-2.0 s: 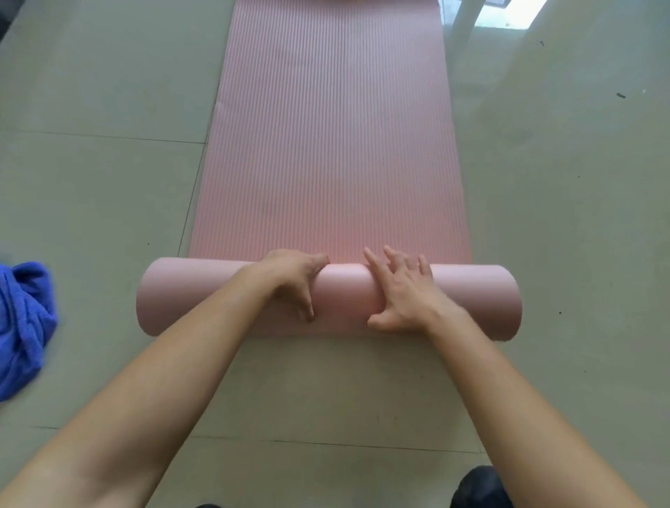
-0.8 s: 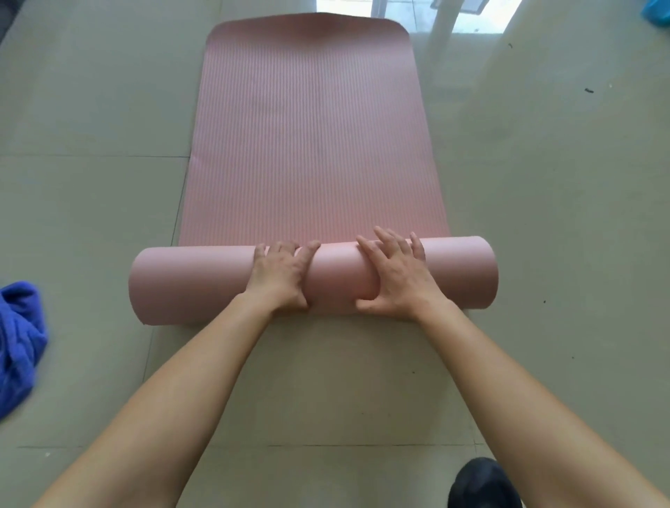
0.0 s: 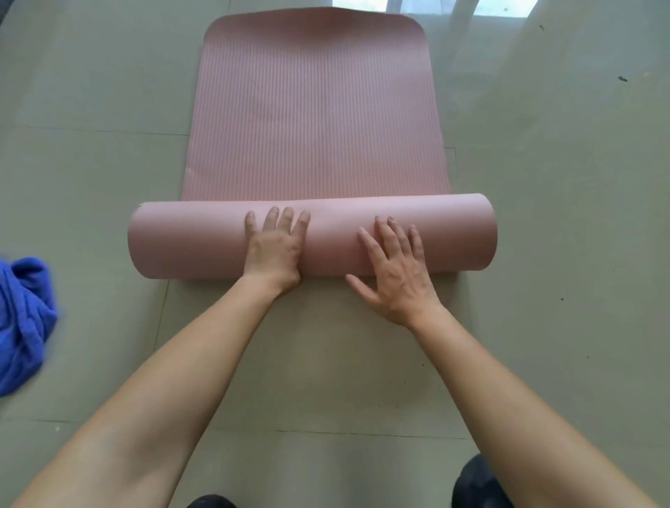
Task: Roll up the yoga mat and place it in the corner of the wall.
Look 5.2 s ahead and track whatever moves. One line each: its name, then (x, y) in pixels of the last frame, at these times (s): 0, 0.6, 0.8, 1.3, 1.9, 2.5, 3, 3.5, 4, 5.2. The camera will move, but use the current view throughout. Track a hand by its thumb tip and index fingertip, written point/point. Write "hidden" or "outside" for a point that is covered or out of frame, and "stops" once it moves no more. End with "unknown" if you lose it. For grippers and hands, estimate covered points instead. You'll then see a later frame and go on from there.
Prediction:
pink yoga mat: (314, 168) (315, 187) (313, 183) (324, 225) (346, 218) (342, 281) (343, 245) (347, 233) outside hidden
left hand: (294, 273)/(302, 212) (310, 266)/(289, 207) (303, 279)/(293, 206) (301, 266)/(302, 213) (328, 283)/(334, 211) (332, 259)/(318, 229) (336, 202)/(324, 192) (340, 206)/(326, 190) outside unknown
right hand: (350, 275)/(365, 229) (369, 211)/(386, 190) (369, 225)/(386, 196) (362, 233)/(379, 213) (399, 229)/(412, 219) (402, 190)/(406, 204) (380, 251)/(399, 218) (459, 220)/(439, 236) outside unknown

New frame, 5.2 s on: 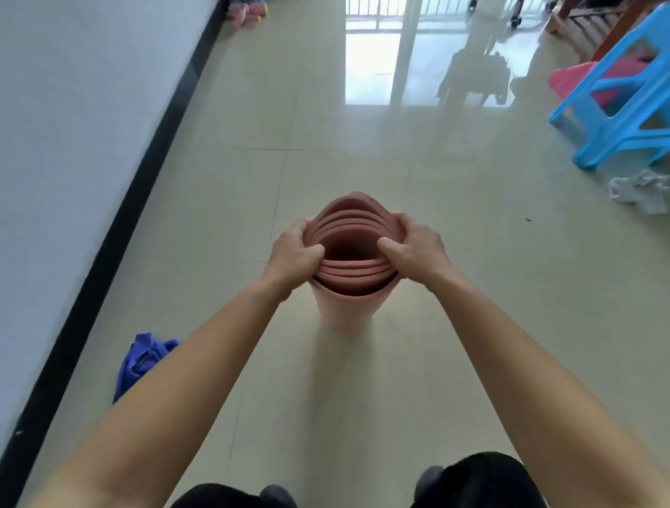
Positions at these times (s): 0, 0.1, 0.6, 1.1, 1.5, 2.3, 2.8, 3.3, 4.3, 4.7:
pink yoga mat: (351, 267) (352, 258) (358, 129) outside outside outside outside outside outside outside
left hand: (315, 249)/(325, 225) (317, 225)/(328, 196) outside outside outside outside outside outside outside outside
right hand: (380, 236)/(378, 214) (400, 212)/(396, 188) outside outside outside outside outside outside outside outside

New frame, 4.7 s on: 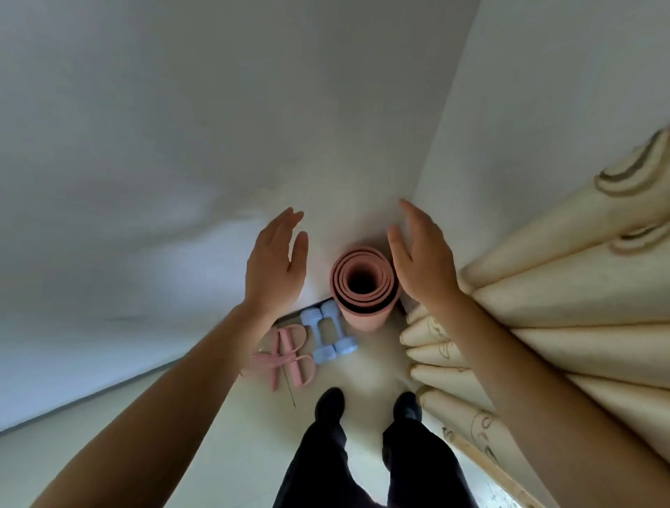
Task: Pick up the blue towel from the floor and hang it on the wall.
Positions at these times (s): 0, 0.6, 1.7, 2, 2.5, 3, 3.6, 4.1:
right hand: (394, 226)/(402, 201) outside unknown

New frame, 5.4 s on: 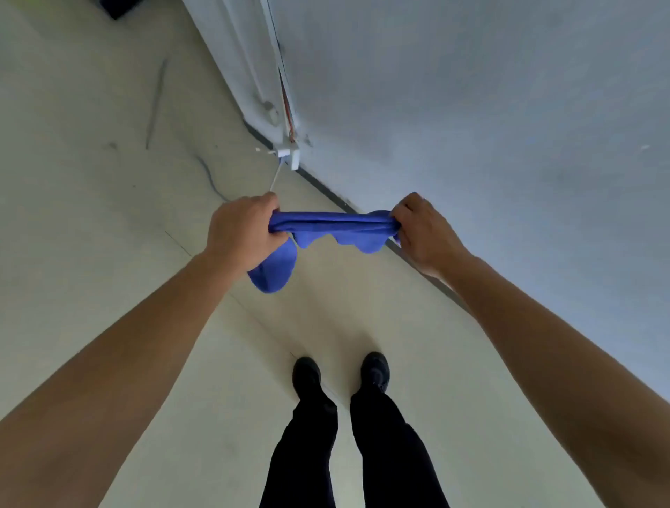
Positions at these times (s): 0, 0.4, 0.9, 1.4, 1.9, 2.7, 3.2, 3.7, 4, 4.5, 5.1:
blue towel: (325, 230) (362, 122) hidden hidden hidden hidden hidden hidden hidden hidden hidden
left hand: (275, 230)/(268, 219) outside unknown
right hand: (410, 231)/(399, 229) (406, 54)/(435, 4) unknown

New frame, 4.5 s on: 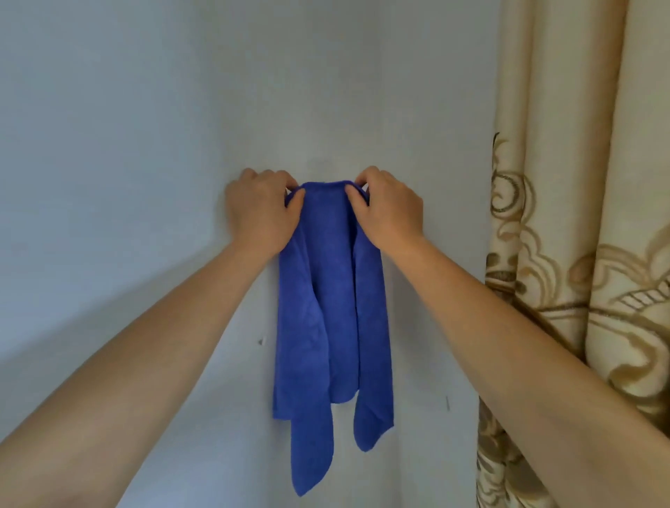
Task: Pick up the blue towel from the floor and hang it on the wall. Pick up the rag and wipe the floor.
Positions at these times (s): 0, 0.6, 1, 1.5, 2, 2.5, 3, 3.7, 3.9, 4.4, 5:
blue towel: (331, 314) (342, 336) (353, 328) hidden hidden hidden hidden hidden hidden hidden hidden
left hand: (298, 187)/(290, 191) (306, 239)/(307, 232) (165, 399)/(138, 354) unknown
right hand: (353, 183)/(361, 188) (353, 243)/(345, 228) (267, 330)/(272, 292) unknown

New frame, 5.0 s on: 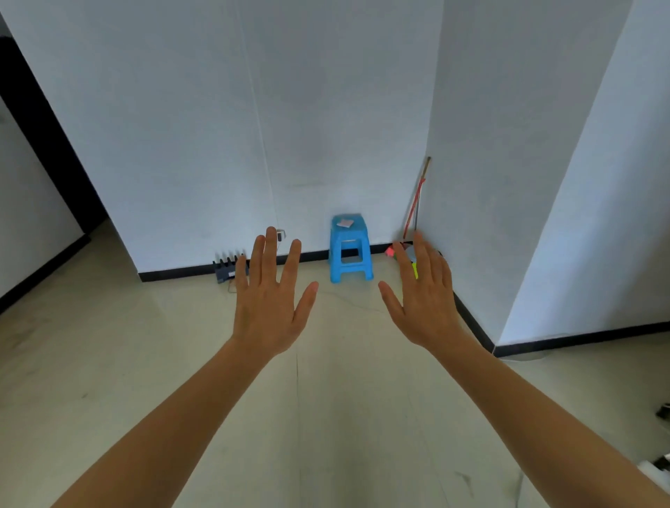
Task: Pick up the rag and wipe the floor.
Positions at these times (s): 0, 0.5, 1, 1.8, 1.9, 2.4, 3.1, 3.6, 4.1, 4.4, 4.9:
small pale pinkish-grey rag: (345, 223) (345, 223) (345, 223) (345, 223) (345, 223) (345, 223) (366, 202) (385, 160) (371, 170) (323, 200) (235, 271)
left hand: (312, 283)/(293, 245) (307, 183)/(299, 167) (335, 154)/(329, 145) (332, 165)/(327, 164) (333, 173)/(329, 172) (340, 224)/(337, 221) (348, 206)/(346, 206) (370, 153)/(373, 149) (379, 162)/(390, 155) (349, 186)/(365, 183) (282, 259)/(298, 263)
right hand: (385, 283)/(399, 246) (341, 190)/(348, 170) (361, 161)/(368, 149) (354, 168)/(359, 162) (354, 175)/(358, 170) (348, 219)/(355, 223) (368, 203)/(368, 202) (385, 162)/(387, 161) (372, 174)/(375, 171) (324, 205)/(328, 200) (233, 278)/(234, 274)

